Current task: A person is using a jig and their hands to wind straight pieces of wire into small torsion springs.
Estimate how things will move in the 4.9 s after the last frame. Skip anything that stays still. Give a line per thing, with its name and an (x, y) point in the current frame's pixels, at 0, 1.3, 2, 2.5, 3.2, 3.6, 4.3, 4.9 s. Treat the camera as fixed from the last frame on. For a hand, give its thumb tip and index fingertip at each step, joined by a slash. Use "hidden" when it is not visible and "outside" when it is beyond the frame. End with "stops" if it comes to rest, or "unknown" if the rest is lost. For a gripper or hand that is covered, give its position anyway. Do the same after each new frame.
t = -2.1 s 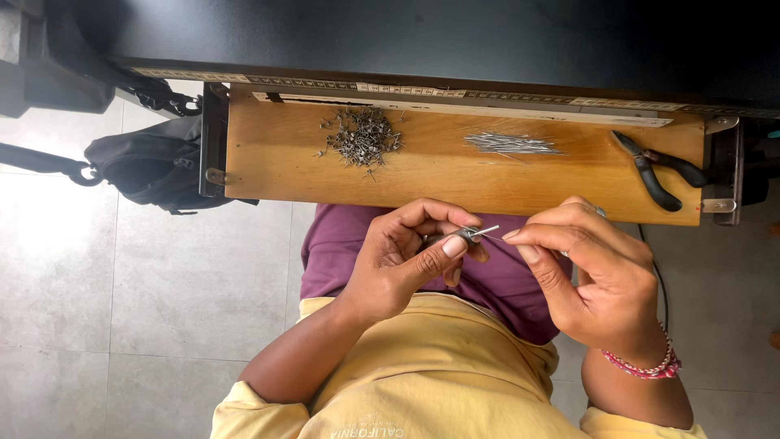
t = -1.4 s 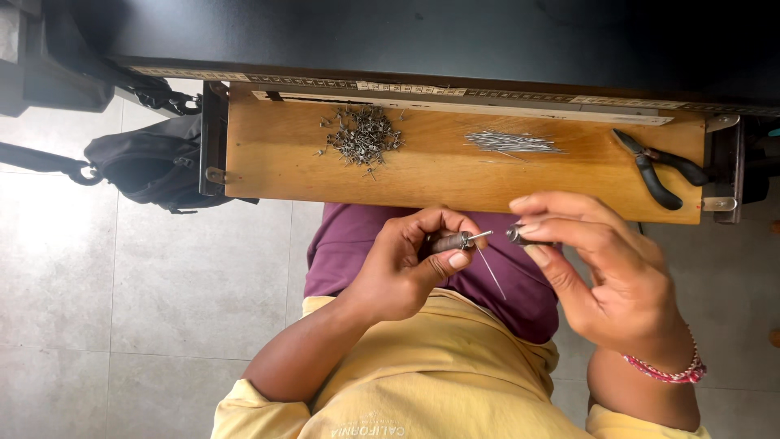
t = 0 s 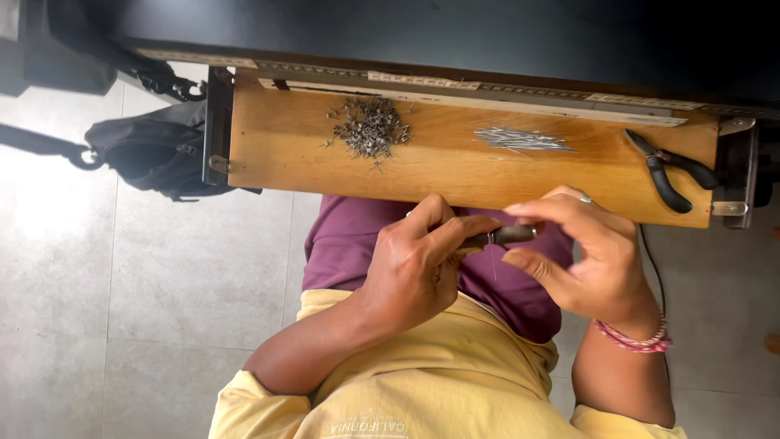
dark jig handle with steel pin: (470, 244) (323, 171) (440, 207) (467, 240) (459, 245) (453, 243) (461, 230) (454, 230)
short metal winding sleeve: (514, 234) (579, 146) hidden hidden hidden (518, 245) (502, 219) (500, 212)
black-handled pliers: (659, 162) (659, 162) (659, 162) (659, 162) (659, 162) (659, 162) (674, 163) (508, 258)
thin steel wire: hidden hidden hidden (506, 242) (497, 248) (494, 274) (492, 270) (491, 255)
left hand: (447, 240)/(493, 221) (334, 176)/(329, 168) (462, 214)/(453, 190) (473, 241)/(489, 229) (478, 259)/(492, 245) (476, 256)/(481, 243) (466, 228)/(480, 211) (465, 220)/(477, 206)
right hand: (513, 252)/(500, 220) (550, 152)/(559, 150) (550, 136)/(549, 139) (538, 246)/(520, 242) (533, 252)/(518, 248) (527, 263)/(541, 250) (634, 178)/(663, 161) (514, 268)/(481, 271)

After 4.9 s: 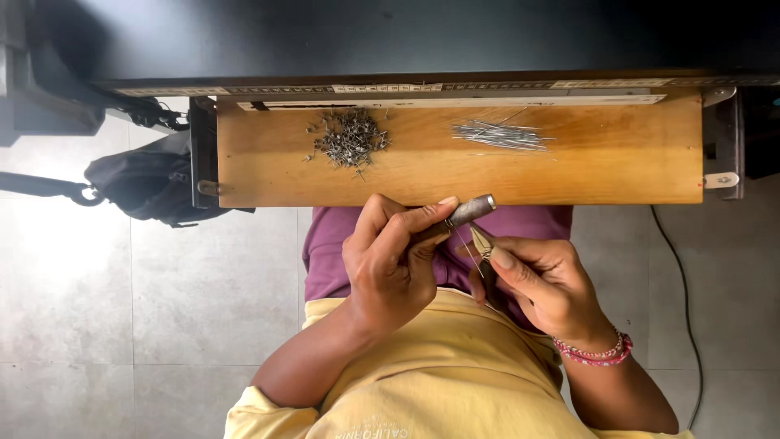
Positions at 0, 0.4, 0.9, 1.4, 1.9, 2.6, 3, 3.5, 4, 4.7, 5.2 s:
dark jig handle with steel pin: (430, 230) (431, 232) (429, 216) (445, 238) (460, 249) (465, 251) (443, 242) (301, 200) (404, 217) (434, 242) (432, 243)
short metal winding sleeve: (473, 209) (474, 209) (461, 194) (493, 231) (493, 240) (497, 243) (507, 225) hidden hidden hidden hidden
black-handled pliers: (487, 254) (475, 258) (563, 195) (621, 149) stops
thin steel wire: (468, 252) (459, 238) (453, 229) (472, 256) (478, 260) (481, 248) (464, 235) (324, 172) hidden hidden hidden
thin steel wire: hidden hidden hidden hidden hidden hidden hidden hidden hidden (468, 238) (478, 257)
left hand: (439, 221)/(450, 205) (438, 225)/(449, 209) (407, 213)/(433, 186) (443, 237)/(473, 220) (432, 248)/(480, 227) (439, 250)/(477, 232) (410, 254)/(434, 246) (312, 186)/(296, 197) (424, 218)/(414, 194) (440, 242)/(461, 232) (453, 257)/(461, 236)
right hand: (499, 263)/(467, 268) (486, 262)/(457, 274) (555, 199)/(562, 184) (481, 240)/(490, 227) (515, 233)/(536, 260) (507, 238)/(519, 248) (501, 248)/(507, 234) (495, 147)/(500, 115) (506, 136)/(504, 136) (493, 243)/(485, 243) (495, 256)/(482, 237)

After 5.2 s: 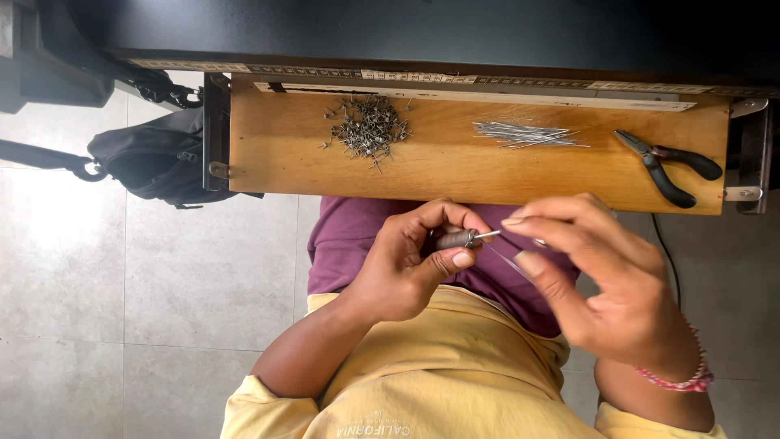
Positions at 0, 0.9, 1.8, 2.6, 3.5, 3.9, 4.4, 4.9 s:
dark jig handle with steel pin: (455, 240) (454, 222) (458, 208) (470, 230) (489, 251) (489, 250) (476, 245) (296, 183)
short metal winding sleeve: hidden (495, 205) (488, 184) (517, 217) (529, 246) (536, 247) (535, 239) hidden
black-handled pliers: (654, 156) (657, 159) (505, 228) (649, 158) stops
thin steel wire: (503, 257) hidden (472, 207) (500, 262) (511, 271) (514, 250) (500, 239) (325, 143)
left hand: (477, 255)/(484, 235) (444, 220)/(469, 200) (435, 211)/(463, 181) (461, 225)/(486, 203) (472, 242)/(515, 230) (449, 262)/(513, 236) (442, 252)/(474, 242) (311, 176)/(292, 183)
right hand: (524, 257)/(510, 237) (631, 169)/(664, 152) (500, 228)/(499, 205) (604, 159)/(625, 140) (526, 257)/(540, 243) (527, 260)/(541, 242) (527, 259)/(525, 230) (520, 145)/(522, 115)

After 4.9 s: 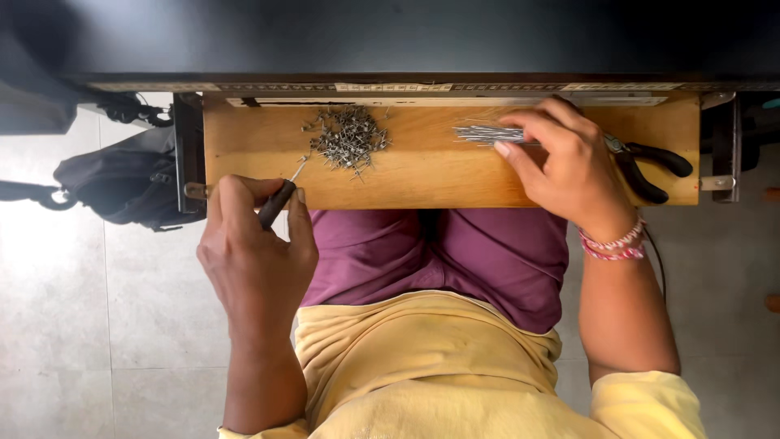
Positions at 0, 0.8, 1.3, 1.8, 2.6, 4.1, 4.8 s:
dark jig handle with steel pin: (277, 202) (397, 220) (448, 243) (443, 247) (447, 254) (449, 242) (437, 223)
short metal winding sleeve: hidden hidden hidden hidden (517, 241) (487, 224) (473, 193)
black-handled pliers: (626, 154) (626, 154) (626, 154) (626, 154) (626, 154) (632, 157) (493, 240)
thin steel wire: hidden hidden (485, 239) (488, 248) (492, 278) (480, 262) (459, 219)
left hand: (292, 194)/(272, 203) (416, 221)/(403, 206) (458, 252)/(461, 224) (453, 251)/(461, 233) (472, 266)/(474, 253) (418, 250)/(465, 217) (416, 221)/(448, 190)
right hand: (501, 148)/(502, 118) (518, 130)/(518, 135) (509, 236)/(505, 238) (517, 248)/(508, 246) (534, 253)/(524, 244) (611, 166)/(645, 143) (494, 232)/(495, 218)

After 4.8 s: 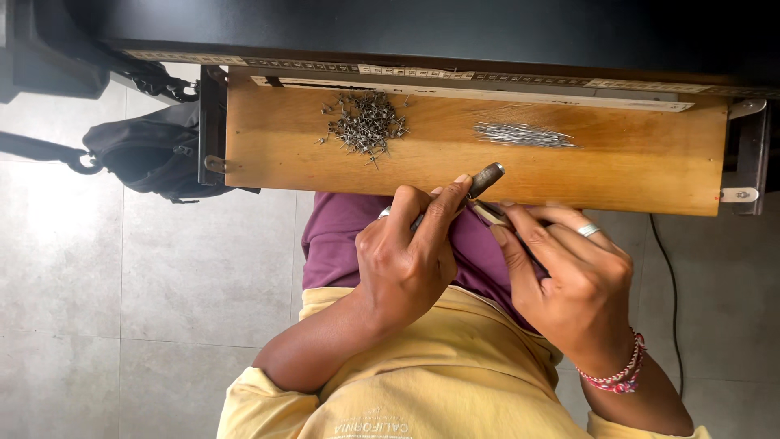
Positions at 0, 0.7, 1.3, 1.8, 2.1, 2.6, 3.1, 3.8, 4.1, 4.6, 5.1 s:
dark jig handle with steel pin: (448, 207) (445, 216) (447, 214) (441, 206) (446, 215) (472, 240) (470, 236) (453, 218) (451, 218) (462, 215) (455, 217)
short metal winding sleeve: (486, 179) (499, 199) (497, 193) (487, 186) (500, 203) (518, 234) (515, 227) (506, 202) (505, 201) (507, 194) (505, 202)
black-handled pliers: (503, 226) (508, 248) (496, 247) (538, 217) (655, 150) (664, 157) (657, 160) (505, 259) (505, 260) (509, 249) (652, 144)
thin steel wire: (470, 205) (485, 240) (477, 219) (471, 221) (478, 240) (492, 259) (492, 245) (486, 226) (484, 224) (483, 215) (484, 225)
left hand: (427, 204)/(462, 175) (455, 212)/(468, 187) (454, 212)/(466, 190) (441, 203)/(457, 180) (459, 215)/(468, 191) (472, 232)/(498, 221) (460, 230)/(489, 213) (450, 220)/(481, 195) (474, 216)/(475, 193) (442, 218)/(476, 189) (468, 215)/(474, 187)
right hand: (505, 221)/(507, 206) (517, 250)/(492, 244) (510, 254)/(468, 255) (537, 227)/(539, 209) (638, 150)/(650, 134) (547, 244)/(546, 265) (621, 166)/(666, 143) (522, 263)/(487, 251) (521, 263)/(477, 265) (503, 256)/(499, 234) (640, 140)/(657, 128)

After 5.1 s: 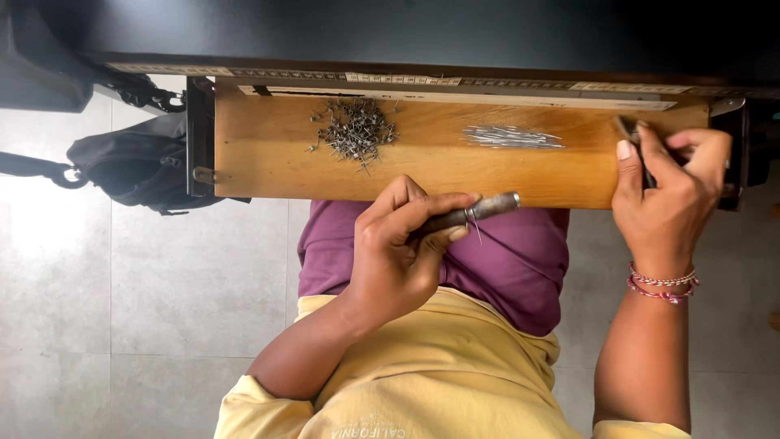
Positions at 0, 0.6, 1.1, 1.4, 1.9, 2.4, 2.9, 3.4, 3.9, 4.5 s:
dark jig handle with steel pin: (446, 221) (462, 240) (431, 215) (291, 178) (432, 205) (454, 230) (446, 234) (458, 230) (460, 238) (463, 247)
short metal winding sleeve: (496, 205) (510, 233) (563, 185) (563, 194) (563, 210) (562, 229) (528, 223) (503, 222) (501, 228) (500, 239)
thin steel wire: (475, 228) (484, 238) (375, 177) (314, 143) hidden hidden hidden hidden hidden hidden
thin steel wire: hidden hidden hidden hidden hidden (498, 229) (494, 258) (488, 256) (483, 262) (481, 244)
left hand: (460, 219)/(465, 191) (457, 233)/(490, 218) (411, 219)/(423, 227) (298, 170)/(293, 177) (447, 213)/(436, 187) (458, 232)/(475, 221) (470, 247)/(476, 231) (460, 238)/(475, 222) (433, 243)/(484, 214) (428, 253)/(482, 219)
right hand: (626, 139)/(643, 126) (510, 246)/(495, 219) (553, 191)/(540, 160) (528, 140)/(528, 116) (534, 141)/(532, 142) (519, 229)/(516, 229) (531, 232)/(518, 219) (511, 229)/(519, 223) (493, 242)/(493, 219) (510, 234)/(520, 251)

